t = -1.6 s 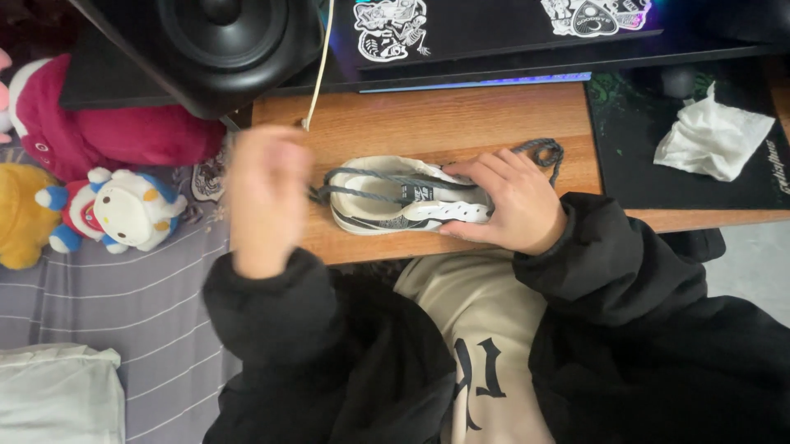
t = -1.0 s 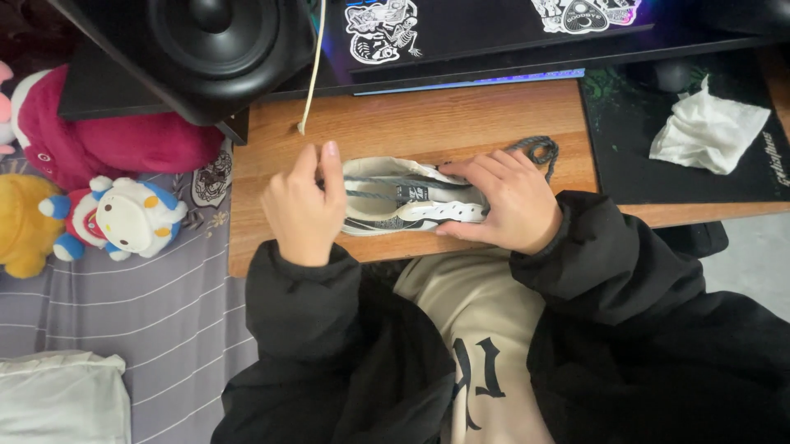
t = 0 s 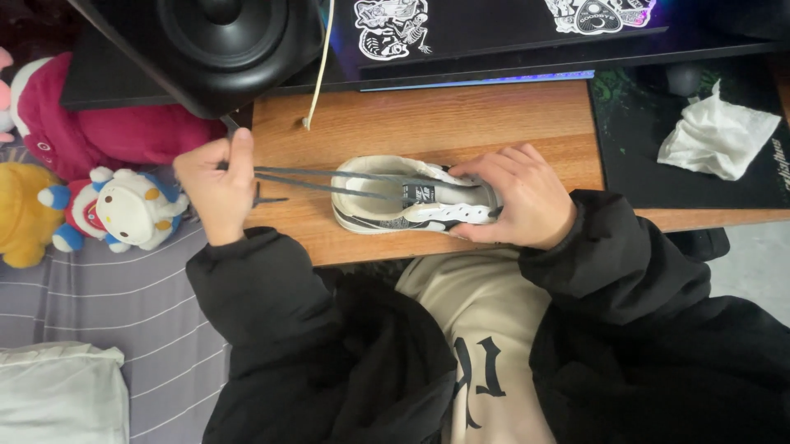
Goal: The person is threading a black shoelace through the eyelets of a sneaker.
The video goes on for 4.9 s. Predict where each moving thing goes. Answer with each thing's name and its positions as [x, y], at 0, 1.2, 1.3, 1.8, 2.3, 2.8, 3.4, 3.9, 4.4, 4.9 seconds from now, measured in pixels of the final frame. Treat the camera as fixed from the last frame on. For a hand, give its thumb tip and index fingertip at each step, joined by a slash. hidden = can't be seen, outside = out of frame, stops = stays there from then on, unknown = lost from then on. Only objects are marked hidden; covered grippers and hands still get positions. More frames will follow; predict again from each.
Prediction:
black and white sneaker: [442, 200] [447, 202] [447, 203] [447, 202] [445, 205] [448, 204] [465, 192] [459, 193] [428, 177] [413, 193]
black shoelace: [339, 183] [476, 199] [476, 200] [509, 187] [417, 190] [389, 190] [348, 179] [339, 172] [326, 125] [358, 214]
left hand: [243, 129]/[241, 187] [422, 179]/[386, 204] [427, 181]/[386, 205] [422, 181]/[388, 203] [415, 153]/[383, 191] [395, 140]/[374, 191] [295, 133]/[282, 194] [283, 117]/[274, 176] [311, 118]/[293, 124] [403, 201]/[383, 206]
right hand: [449, 232]/[453, 173] [567, 204]/[550, 190] [569, 202]/[564, 203] [580, 166]/[580, 158] [431, 244]/[463, 149] [456, 239]/[476, 162] [467, 222]/[496, 157] [476, 236]/[495, 169] [445, 256]/[466, 177] [408, 265]/[429, 183]

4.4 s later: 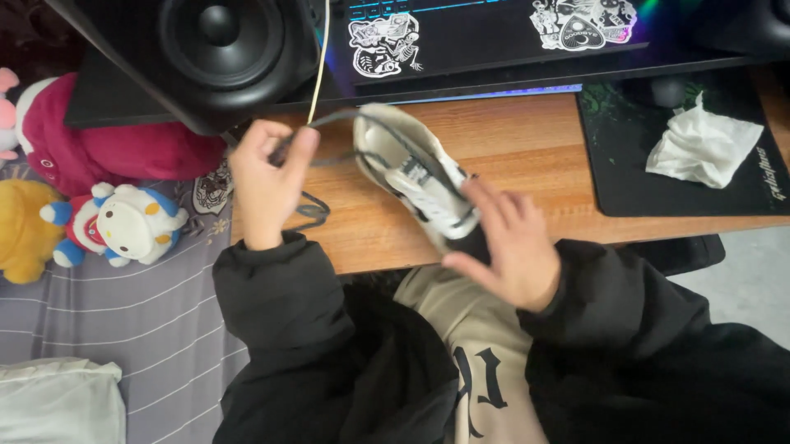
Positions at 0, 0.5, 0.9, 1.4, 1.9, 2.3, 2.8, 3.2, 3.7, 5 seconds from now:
black and white sneaker: [426, 187] [412, 203] stops
black shoelace: [327, 138] [358, 224] [416, 226] [454, 211] [446, 218] [461, 240] [499, 268] [517, 265] [515, 223] [491, 182]
left hand: [312, 132]/[295, 138] [401, 211]/[381, 216] [398, 221]/[398, 223] [284, 143]/[269, 165] [423, 227]/[409, 217] [445, 319]/[462, 324] [492, 295]/[507, 216] [455, 320]/[425, 322] [427, 204]/[441, 196] [361, 219]/[373, 232]
right hand: [443, 265]/[463, 188] [407, 274]/[427, 193] [455, 242]/[462, 235] [769, 50]/[725, 76] [506, 200]/[517, 180] [422, 311]/[395, 284] [559, 272]/[549, 263] [660, 155]/[624, 140] [585, 153]/[572, 189] outside/[608, 26]

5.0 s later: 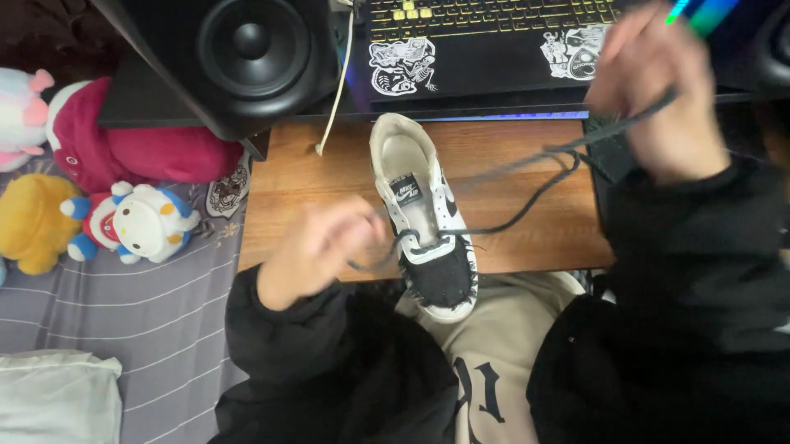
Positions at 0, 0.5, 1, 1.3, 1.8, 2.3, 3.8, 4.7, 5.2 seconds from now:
black shoelace: [496, 197] [506, 219] [499, 235] [496, 245] [500, 229] [498, 227] [499, 227] [493, 232] [484, 237]
left hand: [370, 226]/[380, 241] [444, 207]/[464, 206] [435, 212]/[450, 215] [433, 227]/[447, 224] [436, 233]/[443, 241] [443, 225]/[442, 232] [437, 224]/[440, 222] [438, 217]/[430, 204] [441, 225]/[434, 221]
right hand: [636, 31]/[611, 57] [556, 164]/[549, 160] [507, 233]/[511, 223] [514, 263]/[512, 253] [470, 221]/[469, 205] [464, 220]/[462, 211] [463, 220]/[465, 215] [459, 224]/[462, 220] [445, 232]/[443, 213]

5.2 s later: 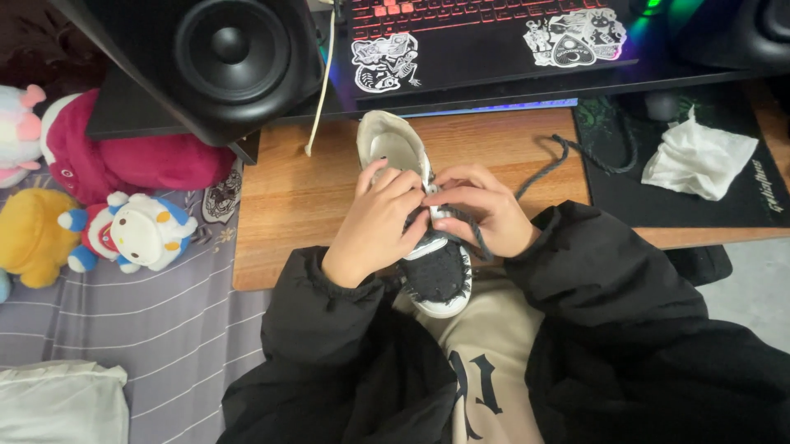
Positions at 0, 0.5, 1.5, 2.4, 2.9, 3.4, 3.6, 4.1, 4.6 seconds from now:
black shoelace: [472, 224] [471, 226] [408, 213] [420, 223] [426, 234] [413, 214] [418, 214] [433, 227] [410, 208]
left hand: [428, 215]/[421, 211] [422, 213]/[412, 212] [274, 138]/[287, 152] [399, 213]/[394, 212] [370, 191]/[366, 189] [270, 145]/[273, 153] [303, 152]/[298, 135] [416, 202]/[399, 207] [350, 156]/[339, 171]
right hand: [432, 221]/[429, 202] [439, 223]/[426, 201] [440, 209]/[438, 203] [442, 223]/[439, 218] [449, 219]/[463, 223] [444, 213]/[448, 212] [445, 210]/[447, 209] [458, 197]/[453, 199] [445, 207]/[445, 207]

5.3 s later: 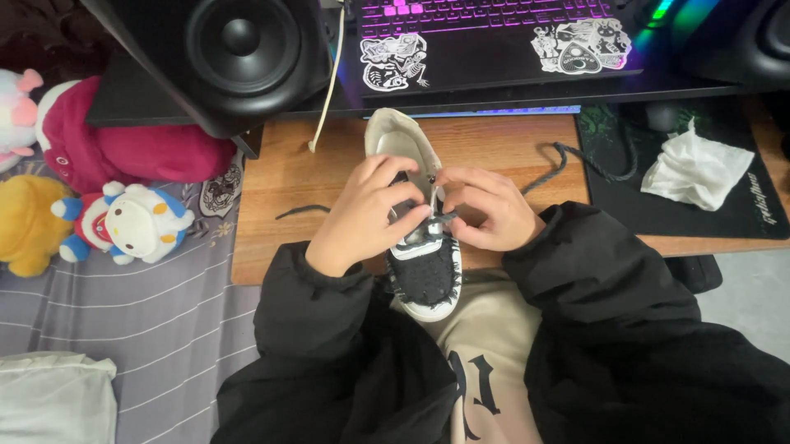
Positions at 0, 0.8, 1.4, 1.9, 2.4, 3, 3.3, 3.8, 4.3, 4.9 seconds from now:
black and white sneaker: [413, 215] [414, 216] [414, 216] [416, 216] [464, 212] stops
black shoelace: [434, 220] [422, 218] [419, 216] [425, 219] [488, 197] [499, 196] [505, 198] [497, 202] [498, 198] [487, 209]
left hand: [425, 209]/[417, 206] [394, 184]/[384, 185] [386, 184]/[387, 177] [384, 208]/[385, 185] [444, 218]/[441, 203] [442, 193]/[452, 187] [478, 221]/[472, 212] [472, 228]/[470, 212] [470, 228]/[471, 213] [479, 234]/[466, 215]
right hand: [446, 217]/[447, 211] [442, 216]/[439, 210] [443, 213]/[437, 209] [463, 203]/[448, 181] [616, 156]/[627, 131] [620, 151]/[621, 149] [539, 196]/[538, 191] [492, 225]/[491, 224] [482, 230]/[482, 236] [485, 210]/[479, 204]

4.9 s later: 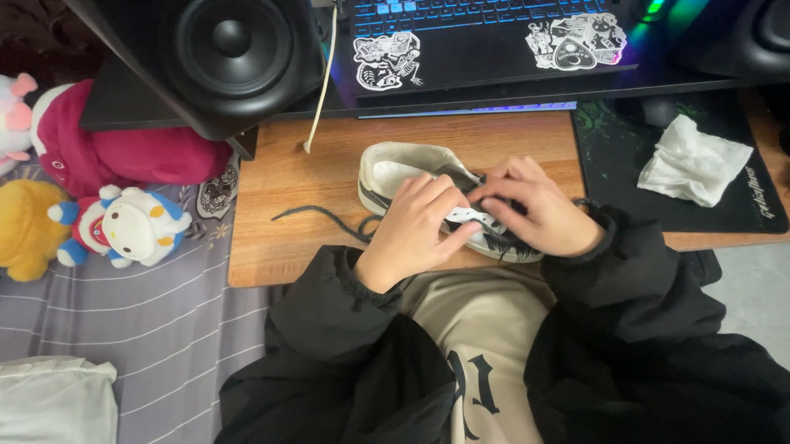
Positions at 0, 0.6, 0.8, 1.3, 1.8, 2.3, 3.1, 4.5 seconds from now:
black and white sneaker: [459, 205] [450, 209] [453, 213] [451, 214] [442, 218] [436, 217] [440, 216] [421, 219]
black shoelace: [484, 203] [467, 208] [478, 213] [495, 202] [455, 217] [447, 223] [470, 211] [452, 228]
left hand: [476, 228]/[462, 210] [460, 242]/[441, 218] [460, 247]/[433, 221] [456, 248]/[423, 225] [444, 243]/[420, 222] [444, 244]/[419, 221] [449, 248]/[411, 223] [403, 242]/[396, 235]
right hand: [482, 205]/[476, 198] [462, 225]/[466, 215] [490, 187]/[498, 179] [618, 116]/[618, 113] [458, 218]/[455, 204] [449, 226]/[452, 219] [576, 128]/[566, 134] [653, 167]/[632, 139]

